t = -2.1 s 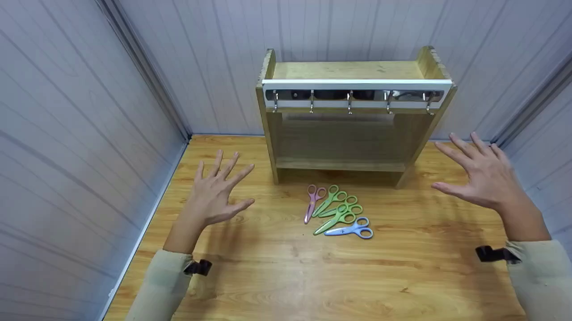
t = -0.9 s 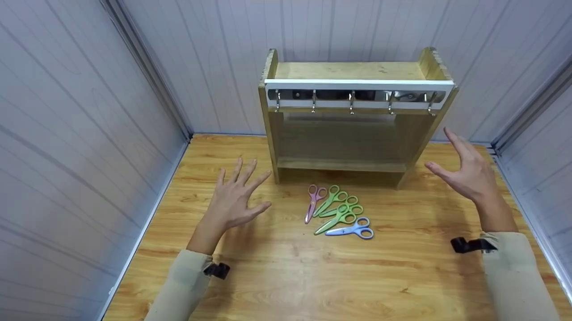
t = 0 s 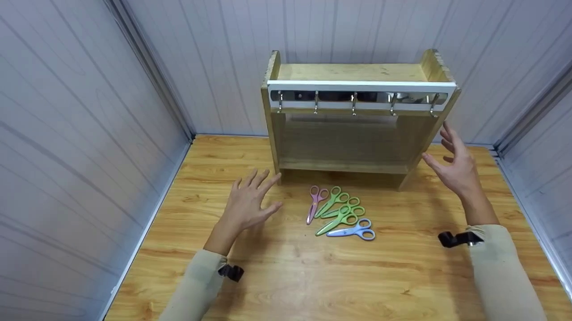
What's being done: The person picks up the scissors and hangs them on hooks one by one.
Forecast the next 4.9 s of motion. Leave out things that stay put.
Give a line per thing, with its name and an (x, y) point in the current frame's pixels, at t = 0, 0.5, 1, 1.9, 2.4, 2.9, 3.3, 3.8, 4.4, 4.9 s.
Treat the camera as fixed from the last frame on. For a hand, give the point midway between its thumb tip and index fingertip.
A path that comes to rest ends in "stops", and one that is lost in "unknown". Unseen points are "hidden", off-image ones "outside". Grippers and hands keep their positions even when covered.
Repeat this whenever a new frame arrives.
left hand: (279, 187) (284, 189) (287, 190) (298, 191) (303, 192) (305, 194) (305, 199) (307, 201) (308, 204) (307, 208)
right hand: (431, 136) (427, 135) (424, 137) (415, 139) stops

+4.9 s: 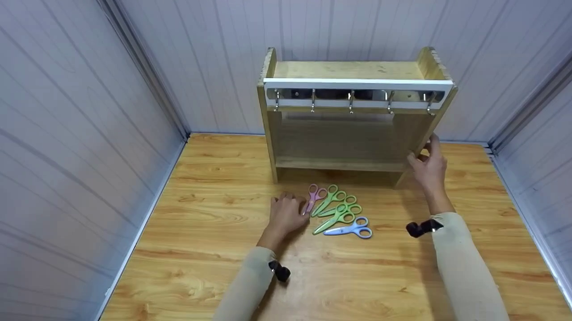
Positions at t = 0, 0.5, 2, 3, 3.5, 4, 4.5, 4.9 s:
pink scissors: (313, 199) (313, 199) (315, 199) (312, 198) (311, 194) (313, 190) (316, 186) (319, 184)
left hand: (304, 207) (302, 208) (302, 211) (299, 209) (298, 206) (297, 202) (299, 198) (301, 195)

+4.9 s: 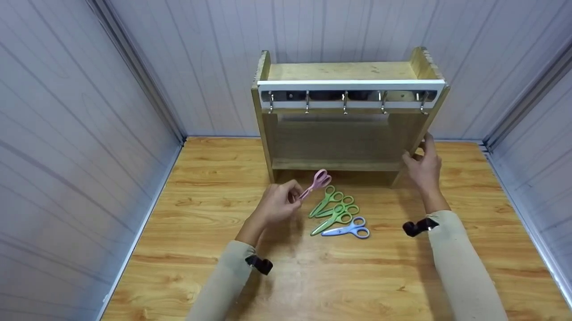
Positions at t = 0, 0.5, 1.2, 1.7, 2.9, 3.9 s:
pink scissors: (316, 185) (313, 179) (310, 171) (307, 168) (286, 151) (276, 139)
left hand: (298, 196) (297, 193) (294, 186) (291, 183) (273, 168) (265, 155)

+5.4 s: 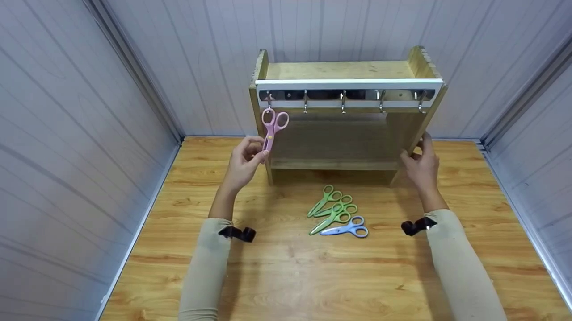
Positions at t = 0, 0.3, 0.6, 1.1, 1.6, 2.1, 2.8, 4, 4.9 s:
left hand: (263, 146) (265, 145) (267, 145) (266, 143) (265, 143) (263, 148) (262, 157) (282, 168) (299, 180)

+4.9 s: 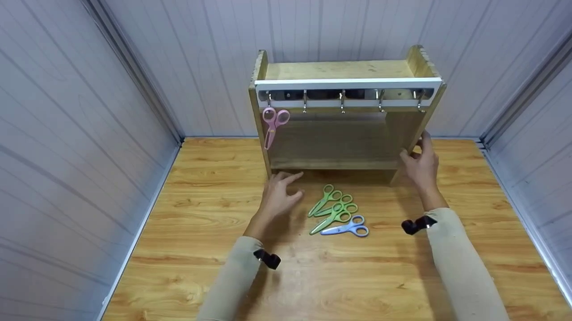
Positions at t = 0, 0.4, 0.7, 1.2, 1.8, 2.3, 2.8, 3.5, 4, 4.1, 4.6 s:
left hand: (299, 180) (305, 187) (306, 189) (312, 192) (316, 197) (319, 200) stops

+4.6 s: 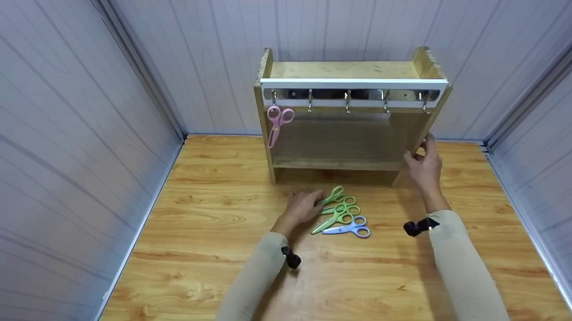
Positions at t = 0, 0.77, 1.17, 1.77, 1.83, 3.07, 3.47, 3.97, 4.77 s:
light green scissors: (330, 199) (330, 197) (329, 195) (327, 194) (328, 193) (326, 182) (327, 177) (325, 173) (326, 164)
left hand: (321, 200) (320, 199) (320, 198) (318, 196) (318, 196) (315, 186) (315, 181) (315, 177) (316, 170)

